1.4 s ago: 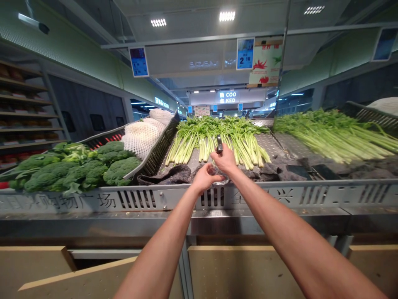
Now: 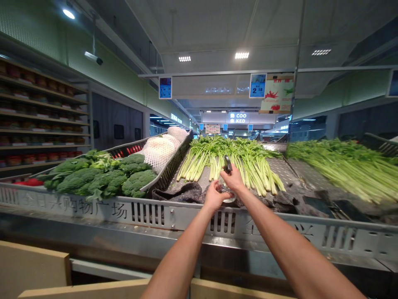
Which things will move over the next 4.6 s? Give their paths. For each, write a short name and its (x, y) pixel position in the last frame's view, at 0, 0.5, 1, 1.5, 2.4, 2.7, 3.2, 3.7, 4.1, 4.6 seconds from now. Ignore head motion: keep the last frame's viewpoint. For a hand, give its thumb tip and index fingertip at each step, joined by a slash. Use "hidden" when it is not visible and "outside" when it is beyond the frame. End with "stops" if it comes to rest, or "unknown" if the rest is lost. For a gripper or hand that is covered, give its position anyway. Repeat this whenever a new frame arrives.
clear spray bottle with black nozzle: (228, 183) (223, 180) (226, 181) (235, 178) (245, 179) (248, 179) (250, 180) (249, 180) (249, 182) (251, 180)
left hand: (233, 195)/(221, 181) (231, 193)/(219, 181) (233, 194)/(222, 181) (239, 193)/(228, 178) (246, 191)/(236, 177) (249, 191)/(239, 177) (250, 192)/(241, 177) stops
right hand: (222, 172)/(223, 169) (217, 171)/(216, 167) (221, 171)/(221, 165) (231, 168)/(232, 165) (241, 169)/(243, 166) (245, 169)/(247, 167) (247, 170)/(249, 168) unknown

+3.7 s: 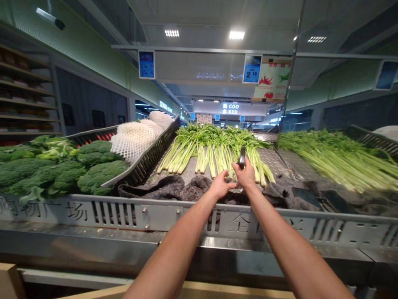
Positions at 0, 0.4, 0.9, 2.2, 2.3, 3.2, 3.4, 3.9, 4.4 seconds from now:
left hand: (238, 186)/(229, 170) (238, 188)/(231, 172) (238, 187)/(232, 169) (240, 188)/(232, 171) (239, 188)/(231, 173) (239, 191)/(231, 182) (239, 192)/(231, 182) (238, 191)/(231, 179) (240, 189)/(232, 176)

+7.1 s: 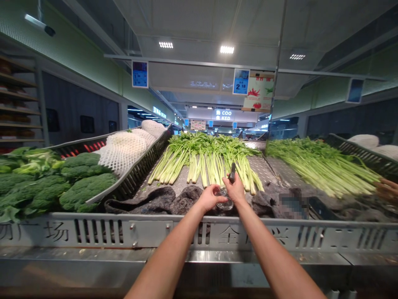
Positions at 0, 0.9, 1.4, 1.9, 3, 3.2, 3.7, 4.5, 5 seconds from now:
clear spray bottle with black nozzle: (228, 189) (252, 196) (248, 188) (255, 191) (258, 195) (258, 195) (256, 194) (240, 194) (236, 194)
left hand: (228, 201)/(222, 189) (253, 210)/(243, 194) (249, 199)/(240, 187) unknown
right hand: (225, 178)/(228, 174) (249, 180)/(250, 179) (241, 174)/(245, 170) (249, 176)/(250, 174) (252, 179)/(252, 178) (252, 179)/(252, 177) (250, 179)/(250, 176) (235, 178)/(235, 179) (231, 177)/(232, 180)

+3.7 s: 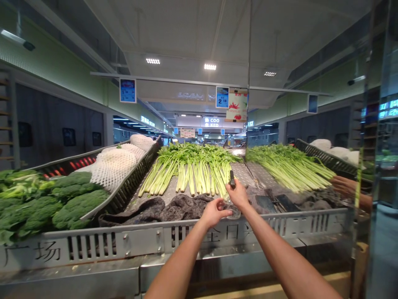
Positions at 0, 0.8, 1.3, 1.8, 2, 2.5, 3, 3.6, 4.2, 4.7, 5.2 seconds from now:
clear spray bottle with black nozzle: (233, 198) (219, 199) stops
left hand: (232, 214)/(226, 203) (222, 213)/(216, 202) (219, 212)/(214, 200) stops
right hand: (227, 185)/(228, 183) (215, 186)/(215, 186) (212, 185)/(213, 187) stops

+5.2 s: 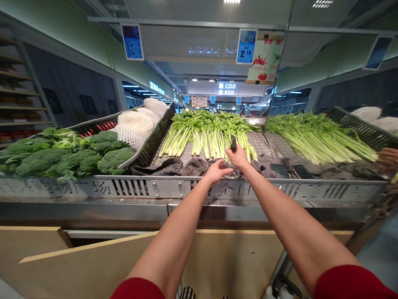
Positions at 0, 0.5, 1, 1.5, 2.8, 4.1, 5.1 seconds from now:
clear spray bottle with black nozzle: (233, 160) (228, 159) (224, 160) (219, 159) (206, 160) (192, 159) (174, 160)
left hand: (233, 171)/(228, 162) (231, 172)/(225, 160) (226, 171)/(219, 160) (221, 171)/(215, 160) (208, 172)/(203, 160) (192, 173)/(187, 160) (175, 174)/(171, 161)
right hand: (227, 150)/(229, 150) (224, 150)/(225, 148) (219, 150)/(221, 150) (214, 150)/(216, 149) (201, 150)/(204, 150) (186, 150)/(188, 149) (166, 152)/(170, 148)

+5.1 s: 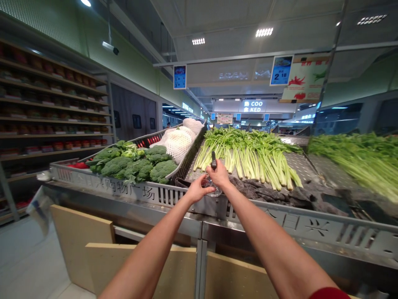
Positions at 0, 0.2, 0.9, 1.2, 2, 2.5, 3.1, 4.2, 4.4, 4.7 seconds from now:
clear spray bottle with black nozzle: (214, 176) (214, 177) (225, 176) (229, 176) (233, 177) (234, 178) (245, 178) (248, 181) stops
left hand: (214, 190)/(210, 176) (215, 190)/(210, 176) (227, 190)/(219, 176) (230, 191)/(222, 175) (233, 190)/(226, 176) (235, 191)/(228, 177) (246, 192)/(240, 177) (250, 193)/(242, 178) stops
right hand: (208, 167)/(210, 164) (208, 167)/(211, 163) (221, 167)/(223, 165) (224, 168)/(226, 164) (229, 169)/(231, 164) (230, 169)/(232, 165) (241, 169)/(243, 165) (244, 170)/(245, 166) stops

